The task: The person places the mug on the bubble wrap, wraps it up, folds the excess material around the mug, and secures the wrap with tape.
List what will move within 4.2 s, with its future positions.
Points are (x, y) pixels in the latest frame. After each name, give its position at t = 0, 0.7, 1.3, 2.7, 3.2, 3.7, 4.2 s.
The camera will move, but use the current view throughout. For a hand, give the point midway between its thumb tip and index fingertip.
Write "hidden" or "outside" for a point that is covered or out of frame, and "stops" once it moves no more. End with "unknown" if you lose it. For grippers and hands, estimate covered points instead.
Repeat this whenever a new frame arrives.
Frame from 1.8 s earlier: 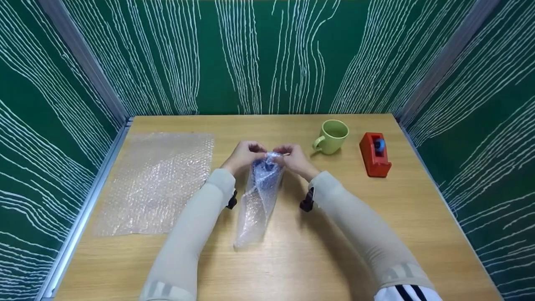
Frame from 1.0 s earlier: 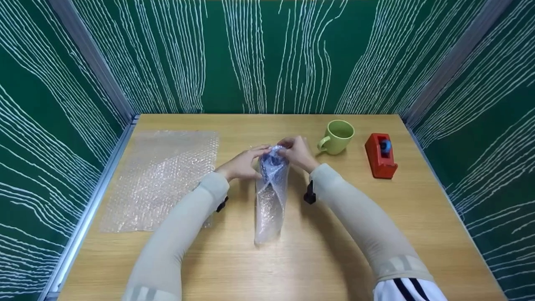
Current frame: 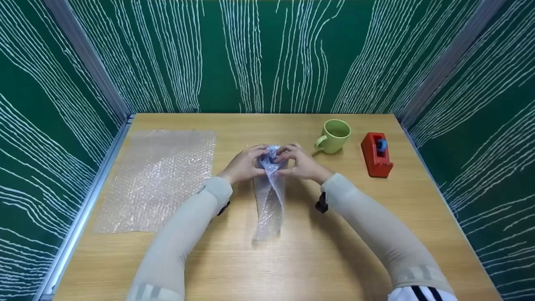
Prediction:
right hand: (286, 167) (287, 163) (286, 169) (287, 159) (287, 154) (286, 161) (282, 196)

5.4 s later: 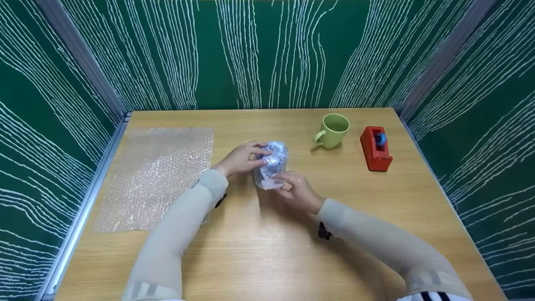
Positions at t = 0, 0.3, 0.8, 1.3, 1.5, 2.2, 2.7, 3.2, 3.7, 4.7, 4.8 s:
right hand: (284, 182) (285, 170) (285, 160) (284, 152) (283, 151) (289, 150) (288, 148) (291, 146) (291, 146) (313, 145) (319, 145)

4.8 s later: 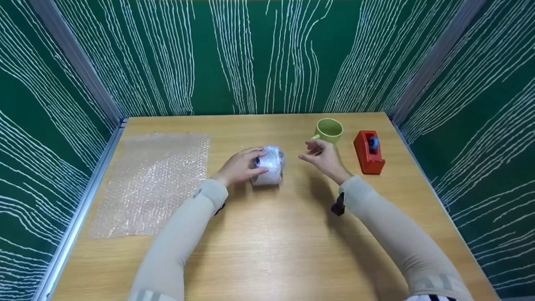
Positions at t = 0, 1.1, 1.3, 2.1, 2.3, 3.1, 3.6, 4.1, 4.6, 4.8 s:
right hand: (313, 148) (360, 144) (366, 144) (390, 150) (391, 150) unknown

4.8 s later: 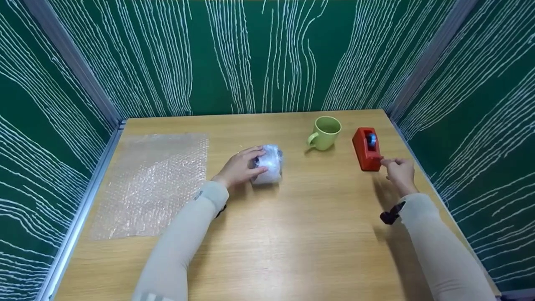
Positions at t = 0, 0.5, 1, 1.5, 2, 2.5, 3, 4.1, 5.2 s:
right hand: (393, 159) (394, 162) (389, 161) (389, 158) (387, 161) (360, 156) (325, 147) (292, 142) (279, 146)

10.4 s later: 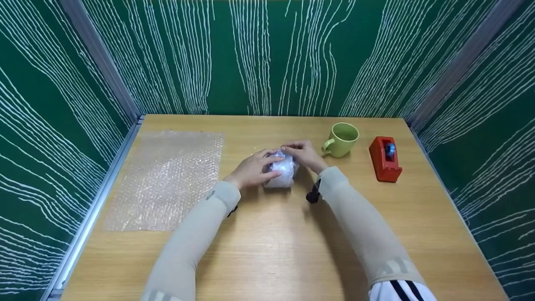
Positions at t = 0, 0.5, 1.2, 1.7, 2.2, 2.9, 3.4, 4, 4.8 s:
dark mug in bubble wrap: (280, 169) (280, 168) (280, 168) (279, 167) (282, 158) (285, 144) (287, 136) stops
left hand: (293, 163) (293, 161) (287, 162) (283, 169) (286, 161) (263, 162) (243, 164) (215, 168) (191, 180)
right hand: (293, 147) (301, 146) (299, 160) (296, 165) (299, 158) (304, 140) (308, 130) (313, 131) (307, 144)

